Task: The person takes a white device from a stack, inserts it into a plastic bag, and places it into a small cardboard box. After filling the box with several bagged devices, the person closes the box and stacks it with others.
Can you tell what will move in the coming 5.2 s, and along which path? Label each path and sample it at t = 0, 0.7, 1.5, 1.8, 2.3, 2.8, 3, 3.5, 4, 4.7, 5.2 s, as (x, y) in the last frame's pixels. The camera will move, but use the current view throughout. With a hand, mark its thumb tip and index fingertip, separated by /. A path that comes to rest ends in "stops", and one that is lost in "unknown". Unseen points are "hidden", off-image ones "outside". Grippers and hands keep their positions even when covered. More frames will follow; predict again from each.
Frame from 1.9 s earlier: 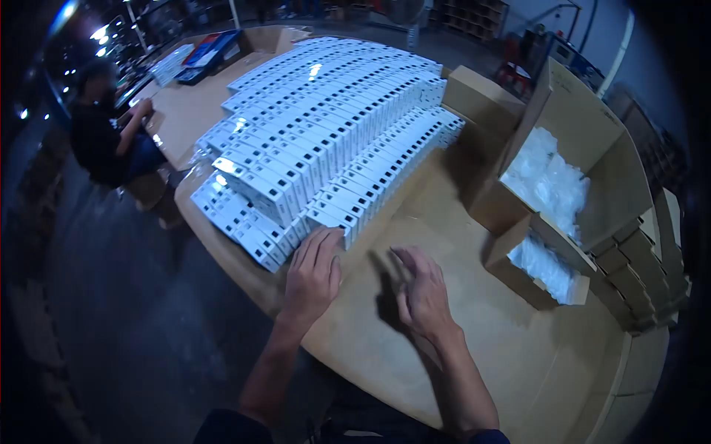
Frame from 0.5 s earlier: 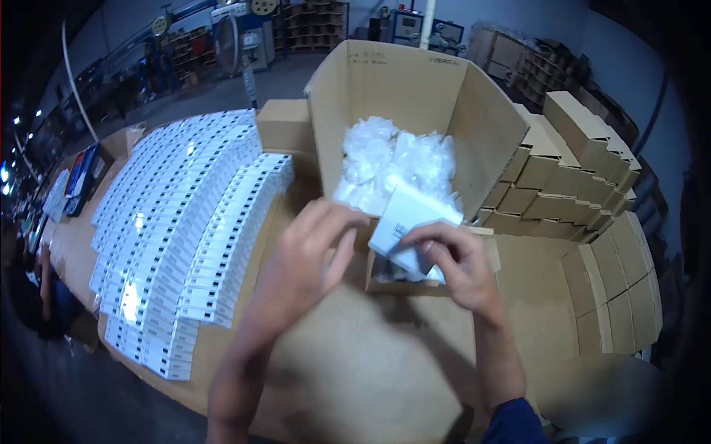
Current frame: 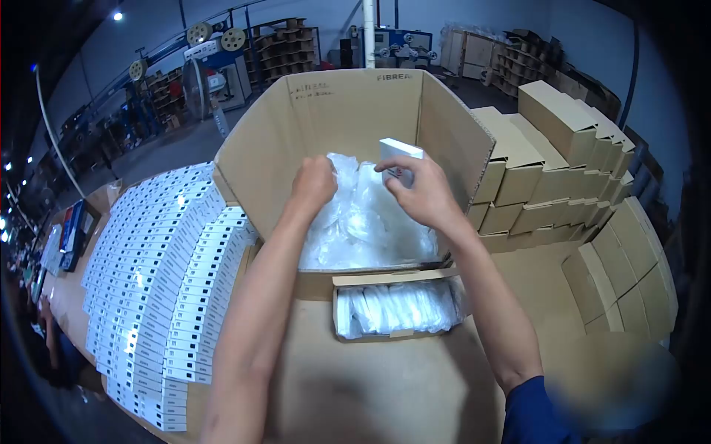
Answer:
white rectangular device: (401, 158) (391, 166) (443, 381) (412, 416) (425, 402) (408, 413) (400, 416) (427, 405) outside outside (350, 439)
clear plastic bag: (342, 172) (357, 172) (368, 424) (372, 434) (387, 431) (373, 442) (371, 441) (369, 440) outside outside outside
left hand: (330, 172)/(328, 171) (342, 140)/(347, 164) (369, 421)/(365, 394) (351, 423)/(354, 419) (356, 431)/(354, 440) (351, 429)/(352, 428) (342, 420)/(347, 428) outside/(360, 427) outside/(351, 431) outside/(343, 432) outside/(336, 426)
right hand: (389, 181)/(382, 169) (376, 188)/(387, 190) (410, 425)/(422, 400) (390, 442)/(395, 432) (425, 420)/(414, 416) (399, 431)/(398, 425) (395, 430)/(391, 424) (422, 423)/(416, 418) outside outside outside

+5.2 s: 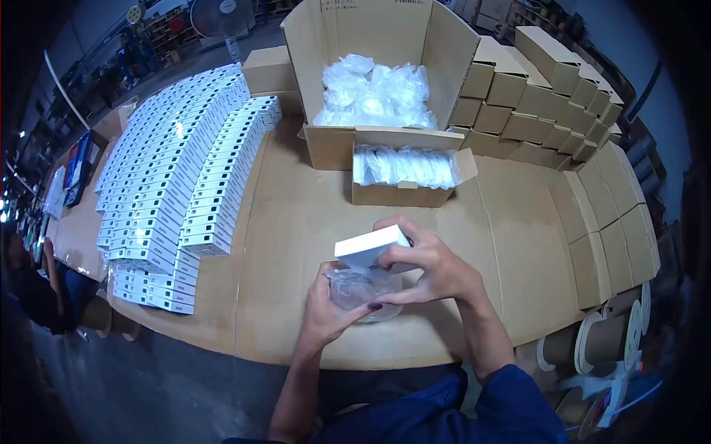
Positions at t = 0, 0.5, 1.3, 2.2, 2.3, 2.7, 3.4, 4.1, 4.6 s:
white rectangular device: (371, 250) (364, 252) (350, 254) (369, 276) (373, 275) (372, 277) (373, 275) (371, 150) (365, 142)
clear plastic bag: (366, 292) (367, 292) (353, 281) (369, 273) (373, 272) (372, 273) (373, 277) (371, 153) (365, 145)
left hand: (378, 303)/(349, 267) (376, 297)/(352, 269) (325, 270)/(335, 254) (349, 271)/(361, 264) (347, 267)/(361, 264) (345, 261)/(358, 266) (359, 284)/(365, 264) (332, 187)/(348, 156) (328, 187)/(334, 161)
right hand: (385, 288)/(383, 268) (392, 264)/(368, 246) (383, 265)/(381, 259) (400, 253)/(399, 251) (400, 254)/(400, 252) (385, 293)/(376, 279) (394, 280)/(387, 259) (380, 170)/(389, 153) (364, 154)/(369, 144)

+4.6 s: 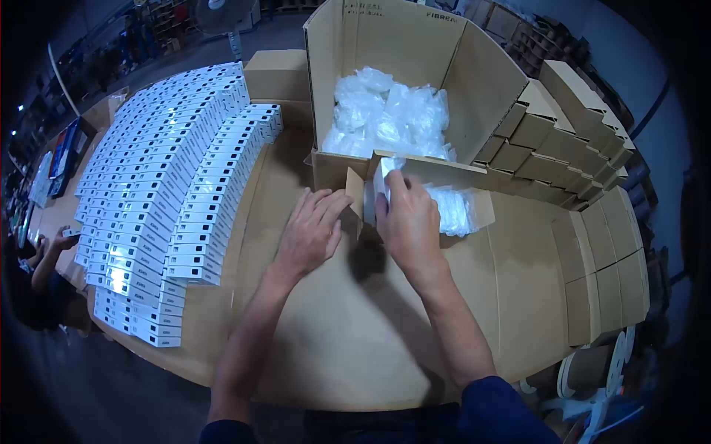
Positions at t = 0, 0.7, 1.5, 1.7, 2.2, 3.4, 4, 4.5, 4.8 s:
white rectangular device: (386, 183) (383, 199) (379, 206) (375, 221) (376, 284) (397, 281) hidden hidden hidden
clear plastic bag: (386, 186) (383, 199) (379, 206) (375, 221) (376, 284) (397, 281) hidden hidden hidden
small cardboard box: (422, 208) (422, 208) (417, 211) (417, 224) (420, 279) (423, 281) (421, 289) stops
left hand: (336, 226)/(347, 200) (335, 225)/(346, 195) (364, 209)/(357, 203) (363, 231)/(354, 224) (363, 211)/(353, 205) (419, 305)/(383, 226) (378, 294)/(374, 265) (386, 314)/(387, 300) (386, 318)/(389, 305)
right hand: (383, 197)/(391, 187) (365, 237)/(385, 197) (472, 217)/(464, 217) (478, 223)/(469, 237) (470, 307)/(471, 274) (427, 315)/(461, 273) (426, 303)/(455, 270) (425, 329)/(433, 319) (434, 328)/(437, 323)

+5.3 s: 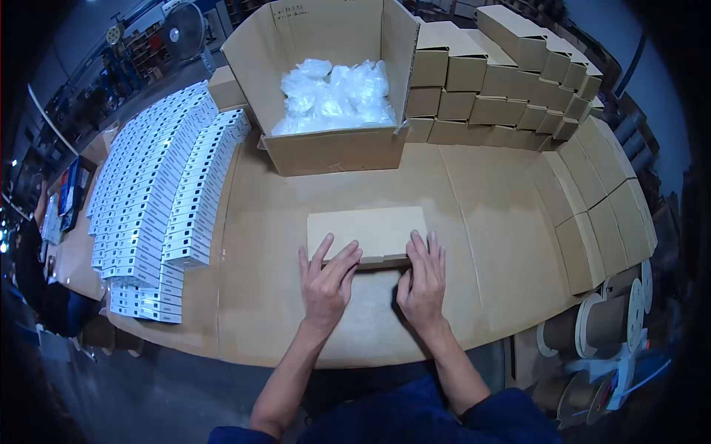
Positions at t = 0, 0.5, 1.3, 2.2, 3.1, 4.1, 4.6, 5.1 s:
small cardboard box: (367, 238) (366, 237) (366, 236) (370, 235) (568, 171) (573, 177) stops
small cardboard box: (512, 37) (512, 37) (512, 37) (512, 37) (512, 37) (512, 37) (523, 22) (505, 47)
left hand: (355, 268)/(361, 252) (355, 266)/(350, 261) (357, 264)/(351, 262) (340, 268)/(324, 237) (548, 153)/(551, 139) (514, 7)/(501, 6) (526, 9)/(515, 4) (478, 47)/(484, 72)
right hand: (409, 272)/(406, 244) (378, 264)/(383, 261) (380, 263)/(389, 261) (394, 273)/(440, 215) (578, 202)/(600, 200) (564, 73)/(571, 64) (584, 22)/(558, 17) (606, 133)/(580, 88)

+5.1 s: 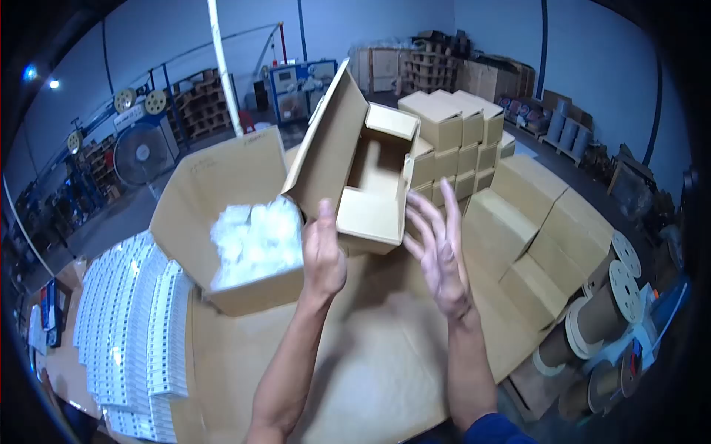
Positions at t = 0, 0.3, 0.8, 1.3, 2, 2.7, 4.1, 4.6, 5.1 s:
small cardboard box: (364, 172) (318, 327) (302, 336) (295, 304) stops
white rectangular device: hidden hidden hidden hidden (169, 392) (169, 392) (225, 298) (264, 183) (258, 191)
left hand: (321, 205)/(343, 215) (263, 336)/(280, 337) (263, 343)/(252, 330) (271, 324)/(257, 311) (261, 311)/(249, 305) (192, 409)/(173, 398) (191, 323)/(187, 310) (237, 211)/(236, 203) (226, 181)/(230, 182)
right hand: (453, 246)/(444, 183) (349, 360)/(379, 316) (331, 342)/(334, 311) (318, 308)/(325, 277) (348, 282)/(353, 277) (218, 392)/(200, 371) (219, 308)/(211, 312) (253, 205)/(253, 195) (238, 204)/(244, 206)

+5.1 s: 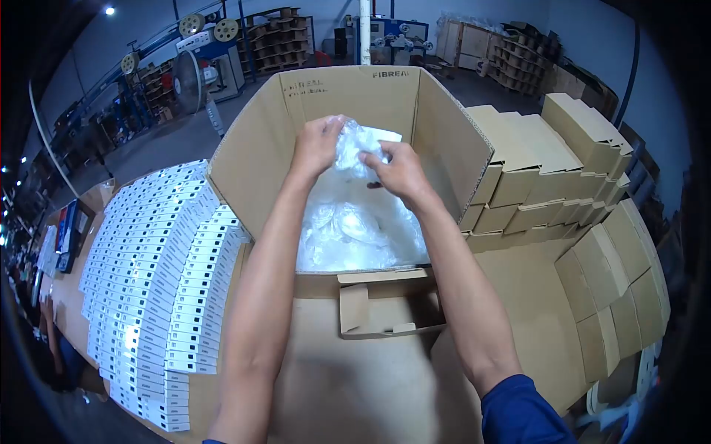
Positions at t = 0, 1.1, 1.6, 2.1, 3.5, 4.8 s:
white rectangular device: (384, 144) (449, 368) (441, 398) (448, 404) (382, 429) (379, 418)
clear plastic bag: (355, 150) (404, 407) (402, 442) (409, 416) (396, 442) (379, 431)
left hand: (341, 118)/(342, 121) (395, 396)/(392, 389) (405, 428)/(392, 420) (394, 431)/(394, 419) outside/(377, 424) (343, 435)/(359, 408)
right hand: (358, 156)/(361, 160) (438, 406)/(424, 399) (418, 440)/(426, 431) (432, 431)/(425, 421) (413, 443)/outside (420, 419)/(415, 415)

